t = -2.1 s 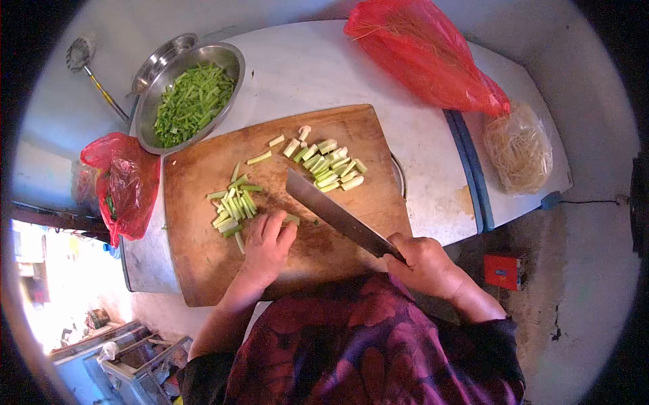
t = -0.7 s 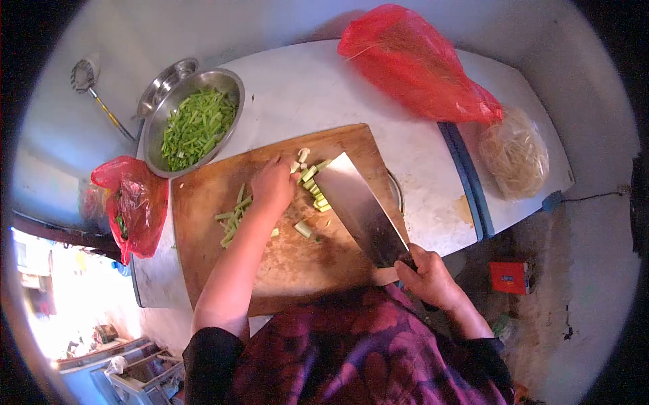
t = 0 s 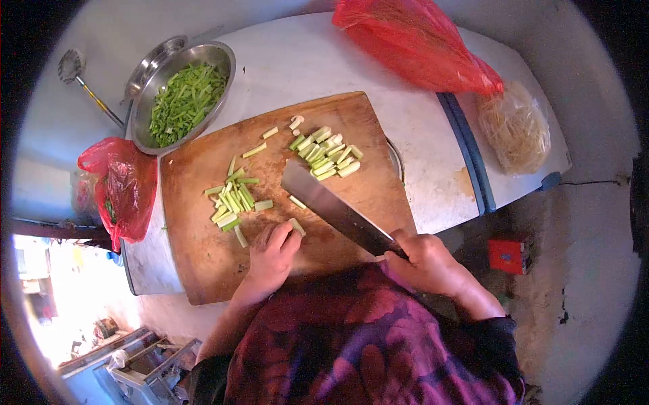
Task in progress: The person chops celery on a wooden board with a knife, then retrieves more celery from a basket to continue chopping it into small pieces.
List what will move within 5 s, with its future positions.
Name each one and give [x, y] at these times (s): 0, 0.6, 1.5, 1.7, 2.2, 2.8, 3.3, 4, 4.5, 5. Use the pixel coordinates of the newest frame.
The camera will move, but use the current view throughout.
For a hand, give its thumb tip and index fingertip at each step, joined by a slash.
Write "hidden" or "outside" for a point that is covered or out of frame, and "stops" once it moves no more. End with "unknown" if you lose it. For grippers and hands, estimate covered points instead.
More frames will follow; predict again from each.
steel cleaver: [338, 211] [330, 233] [346, 212] [336, 229] [331, 218] [392, 182] [401, 180] [396, 170] [389, 190] [348, 219]
thick pale celery piece: [296, 227] [301, 224] [304, 210] [301, 217] [300, 216] hidden hidden hidden hidden hidden
pale green celery piece: hidden hidden hidden hidden hidden hidden hidden hidden [309, 206] [309, 223]
left hand: [292, 245]/[297, 236] [297, 240]/[299, 231] [302, 232]/[304, 224] [299, 234]/[301, 226] [304, 232]/[304, 222] [262, 179]/[255, 173] [310, 190]/[311, 184] [257, 194]/[254, 188] [302, 212]/[304, 203] [301, 237]/[307, 227]
right hand: [388, 257]/[396, 247] [385, 271]/[391, 261] [394, 258]/[401, 248] [391, 264]/[395, 253] [384, 252]/[389, 246] [424, 241]/[428, 237] [431, 241]/[434, 234] [437, 235]/[442, 232] [427, 248]/[434, 244] [395, 259]/[405, 251]

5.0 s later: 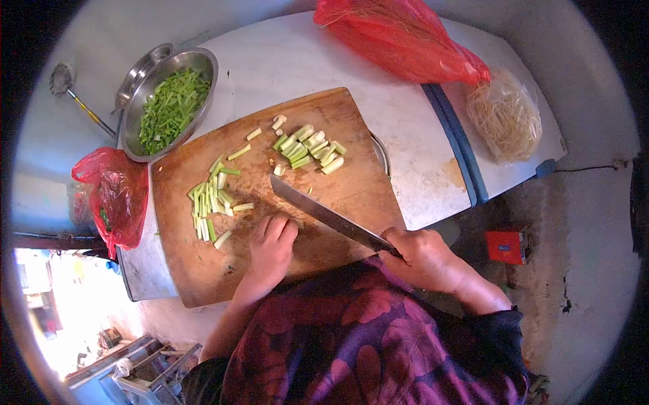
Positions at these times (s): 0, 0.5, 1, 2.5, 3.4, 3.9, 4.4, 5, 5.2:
steel cleaver: [330, 216] [324, 226] [318, 219] [371, 182] [317, 226] [315, 218] [373, 181] [313, 226] [308, 228]
green celery piece: hidden hidden hidden hidden [285, 222] [284, 219] [283, 216] [274, 231] [273, 235]
left hand: [287, 236]/[292, 226] [289, 238]/[292, 229] [292, 234]/[294, 224] [273, 144]/[277, 135] [279, 236]/[280, 228] [278, 225]/[278, 224] [296, 158]/[295, 150] [272, 241]/[273, 234] [271, 250]/[272, 242]
right hand: [380, 254]/[390, 245] [385, 259]/[390, 249] [372, 249]/[374, 239] [413, 238]/[419, 232] [376, 259]/[382, 248] [369, 251]/[369, 241] [416, 237]/[422, 236] [375, 260]/[379, 248] [368, 260]/[373, 249]

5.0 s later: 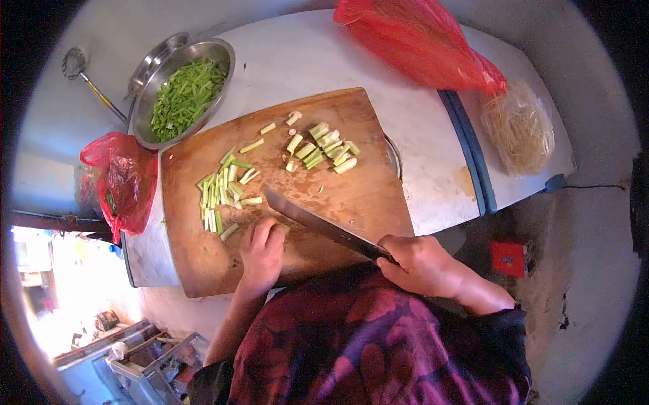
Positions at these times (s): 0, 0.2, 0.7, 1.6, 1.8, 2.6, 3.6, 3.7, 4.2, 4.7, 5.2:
steel cleaver: [322, 225] [317, 227] [308, 235] [346, 193] [324, 226] [310, 226] [345, 205] [327, 214] [302, 234] [300, 223] [381, 177]
pale celery piece: hidden hidden hidden hidden hidden hidden [276, 233] [277, 231] [278, 233] [279, 229] [280, 220]
left hand: [279, 237]/[281, 230] [277, 246]/[280, 238] [277, 245]/[280, 237] [283, 232]/[283, 227] [280, 232]/[281, 229] [282, 234]/[279, 231] [276, 243]/[282, 234] [276, 244]/[280, 234] [273, 243]/[274, 239] [279, 240]/[278, 231] [303, 152]/[303, 141]
right hand: [382, 263]/[387, 252] [375, 263]/[381, 252] [368, 272]/[373, 263] [394, 247]/[401, 236] [382, 265]/[385, 255] [366, 261]/[366, 251] [398, 254]/[405, 242] [383, 257]/[390, 247] [363, 265]/[368, 254] [351, 256]/[360, 247] [419, 236]/[421, 233]

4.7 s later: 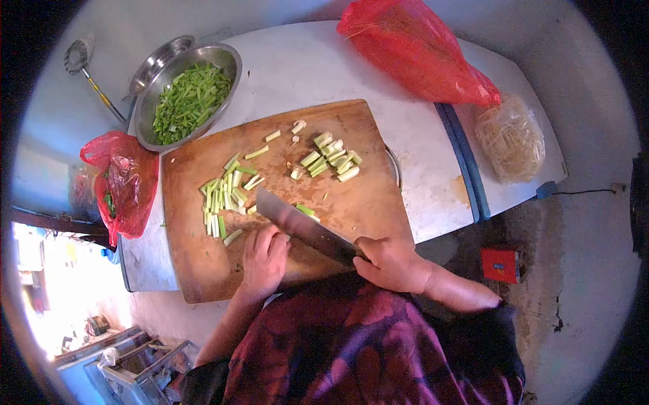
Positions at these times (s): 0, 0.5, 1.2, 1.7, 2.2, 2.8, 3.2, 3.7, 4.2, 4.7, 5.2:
steel cleaver: [307, 228] [385, 185] [314, 236] [306, 243] [323, 214] [414, 182] [395, 180] [352, 227] [340, 227] [409, 176] [394, 189]
green celery piece: hidden hidden hidden hidden hidden hidden hidden [313, 221] [307, 219] [315, 213] [323, 206]
left hand: [284, 245]/[284, 237] [308, 160]/[308, 150] [278, 254]/[280, 244] [277, 254]/[278, 247] [274, 235]/[272, 226] [309, 190]/[303, 181] [309, 201]/[312, 190] [306, 235]/[308, 227] [304, 235]/[307, 228] [347, 188]/[347, 182] [307, 219]/[313, 208]
right hand: [357, 260]/[364, 251] [421, 240]/[422, 238] [370, 271]/[375, 260] [363, 271]/[367, 261] [380, 260]/[388, 252] [441, 239]/[438, 235] [431, 237]/[430, 231] [403, 262]/[407, 252] [390, 260]/[395, 252] [442, 234]/[445, 234] [434, 244]/[441, 243]

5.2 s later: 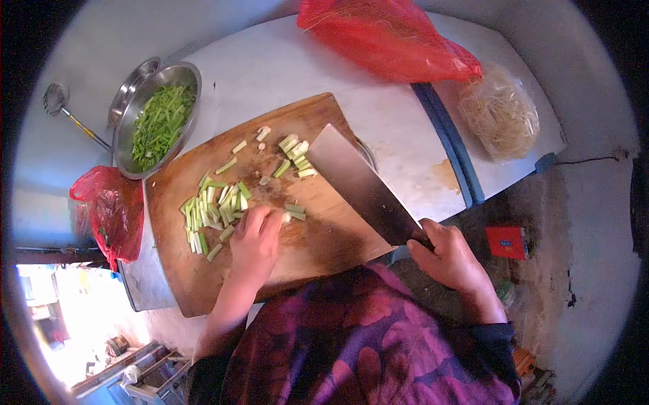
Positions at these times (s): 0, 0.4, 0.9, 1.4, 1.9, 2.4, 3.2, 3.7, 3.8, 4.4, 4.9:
steel cleaver: [361, 188] [306, 237] [301, 240] [296, 235] [382, 186] [366, 200] [299, 246] [300, 246] [297, 246] [305, 239] [290, 242]
pale celery piece: [284, 217] [276, 237] [277, 239] [277, 239] [284, 217] [284, 217] [284, 217] [284, 217] [284, 217] hidden hidden
pale green celery piece: hidden hidden hidden hidden hidden [281, 209] [274, 237] [273, 233] [273, 233] [272, 239] [271, 240]
left hand: [277, 229]/[281, 217] [269, 252]/[269, 242] [268, 251]/[269, 242] [271, 254]/[271, 244] [277, 148]/[275, 142] [272, 214]/[278, 203] [272, 258]/[274, 248] [271, 256]/[273, 246] [271, 255]/[273, 244] [270, 261]/[273, 251] [271, 258]/[272, 254]
right hand: [411, 244]/[420, 242] [363, 270]/[369, 258] [359, 271]/[366, 261] [351, 266]/[356, 256] [412, 245]/[414, 240] [410, 254]/[415, 247] [360, 280]/[368, 270] [361, 274]/[367, 269] [360, 275]/[363, 270] [363, 273]/[367, 265] [350, 273]/[350, 266]

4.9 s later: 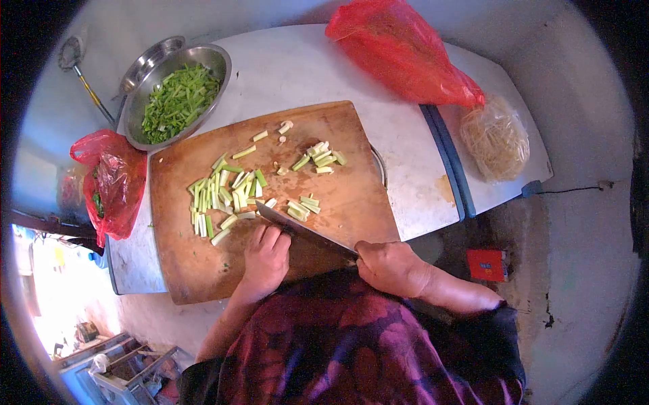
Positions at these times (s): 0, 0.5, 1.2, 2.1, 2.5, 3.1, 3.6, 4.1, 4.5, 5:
steel cleaver: [307, 231] [398, 178] [335, 225] [298, 236] [301, 227] [292, 238] [386, 176] [393, 183] [308, 235] [290, 249]
left hand: [283, 247]/[285, 242] [316, 151]/[313, 139] [268, 246]/[273, 234] [264, 251]/[267, 242] [268, 247]/[270, 239] [267, 247]/[267, 243] [300, 173]/[299, 163] [303, 148]/[303, 139] [266, 260]/[266, 255] [262, 259]/[263, 255]
right hand: [363, 265]/[363, 258] [418, 235]/[419, 235] [386, 267]/[390, 256] [362, 257]/[363, 250] [352, 253]/[356, 245] [353, 262]/[355, 257] [414, 239]/[413, 235] [421, 240]/[419, 238] [369, 267]/[373, 261] [351, 278]/[356, 272]

